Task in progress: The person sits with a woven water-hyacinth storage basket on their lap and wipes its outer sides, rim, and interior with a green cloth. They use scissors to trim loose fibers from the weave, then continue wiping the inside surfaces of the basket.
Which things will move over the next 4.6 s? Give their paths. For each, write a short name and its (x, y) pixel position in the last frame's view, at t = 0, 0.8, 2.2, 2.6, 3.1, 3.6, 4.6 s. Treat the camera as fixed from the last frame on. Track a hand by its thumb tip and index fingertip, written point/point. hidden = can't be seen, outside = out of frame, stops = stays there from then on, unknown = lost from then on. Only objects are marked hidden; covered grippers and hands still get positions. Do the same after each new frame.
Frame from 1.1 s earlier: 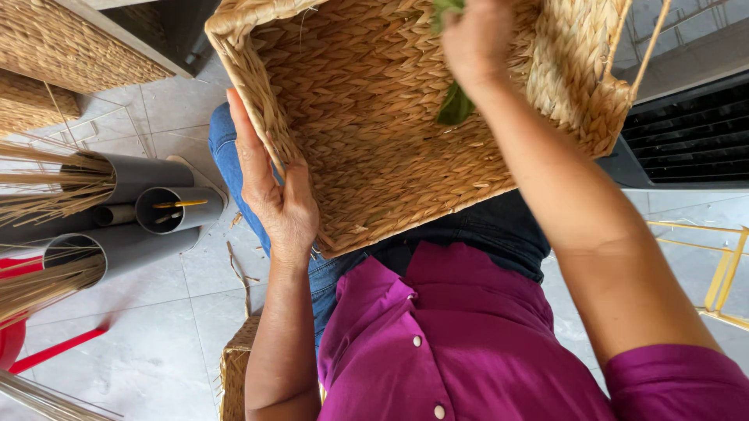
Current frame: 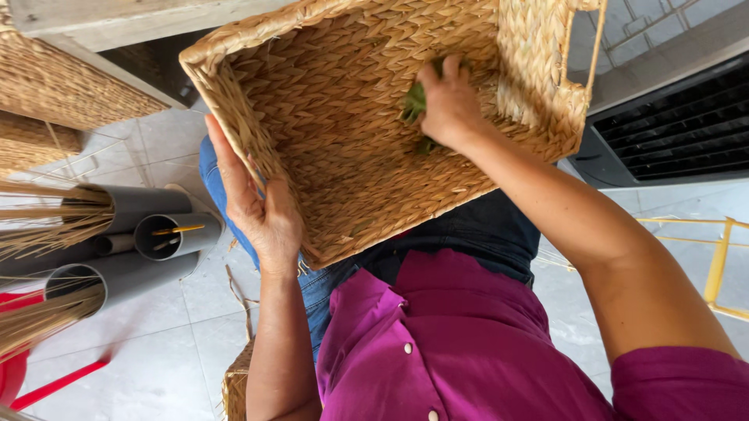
woven water-hyacinth basket: (386, 111) (422, 96) (384, 117) (386, 122) (374, 135) (356, 139) (376, 134)
green cloth: (424, 103) (378, 135) (458, 126) (318, 212) (464, 135) (453, 148) (394, 177)
left hand: (273, 184)/(213, 127) (301, 82)/(292, 67) (269, 209)/(226, 172) (270, 220)/(229, 193) (257, 227)/(212, 195) (235, 240)/(203, 206) (267, 233)/(246, 199)
right hand: (432, 123)/(420, 83) (388, 167)/(365, 156) (471, 138)/(446, 130) (331, 223)/(302, 211) (472, 161)/(460, 142) (460, 173)/(449, 150) (412, 192)/(390, 181)

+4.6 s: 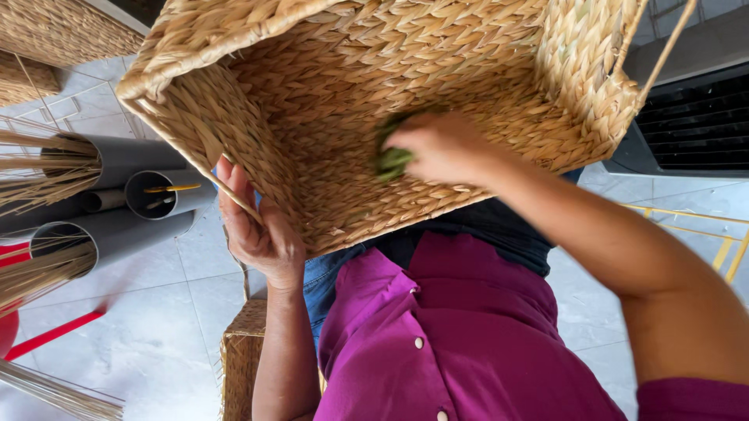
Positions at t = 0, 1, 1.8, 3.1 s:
woven water-hyacinth basket: (380, 99) (374, 102) (357, 94) (358, 101)
green cloth: (398, 146) (443, 128) (356, 170) (482, 106)
left hand: (260, 205)/(236, 168) (257, 204)/(230, 169) (245, 204)/(213, 171) (258, 195)/(231, 167)
right hand: (416, 163)/(392, 151) (460, 139)/(439, 135) (379, 179)/(355, 169) (499, 106)/(476, 89)

